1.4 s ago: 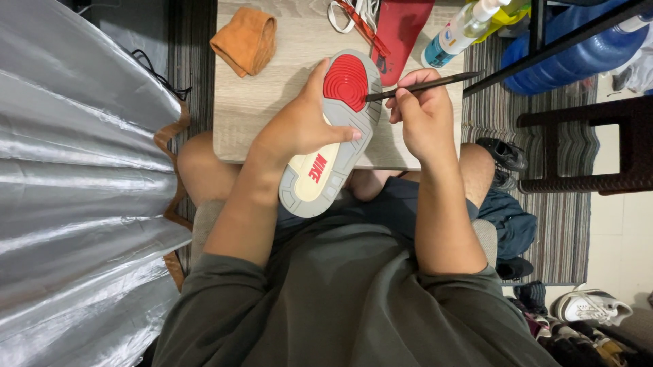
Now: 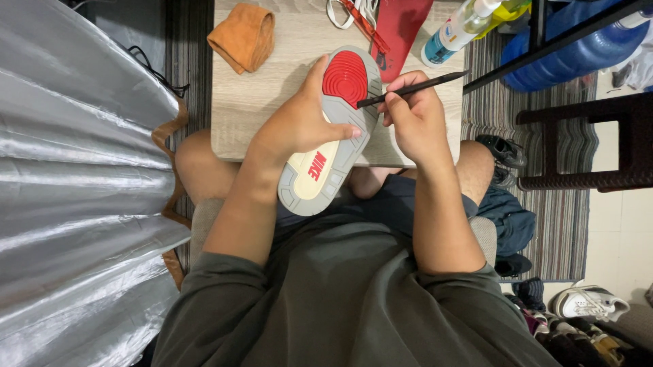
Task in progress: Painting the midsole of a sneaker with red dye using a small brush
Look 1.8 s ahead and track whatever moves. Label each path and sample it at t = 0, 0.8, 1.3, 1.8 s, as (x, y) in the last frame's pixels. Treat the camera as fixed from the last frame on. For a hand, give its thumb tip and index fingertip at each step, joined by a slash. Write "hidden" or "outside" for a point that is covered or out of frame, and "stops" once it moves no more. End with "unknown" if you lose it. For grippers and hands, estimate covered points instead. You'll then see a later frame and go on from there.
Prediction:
thin black brush: (411, 89) (423, 80) (404, 76) (386, 68)
right hand: (393, 94)/(392, 90) (405, 84)/(403, 80) (387, 79)/(384, 81) (369, 75)/(374, 74)

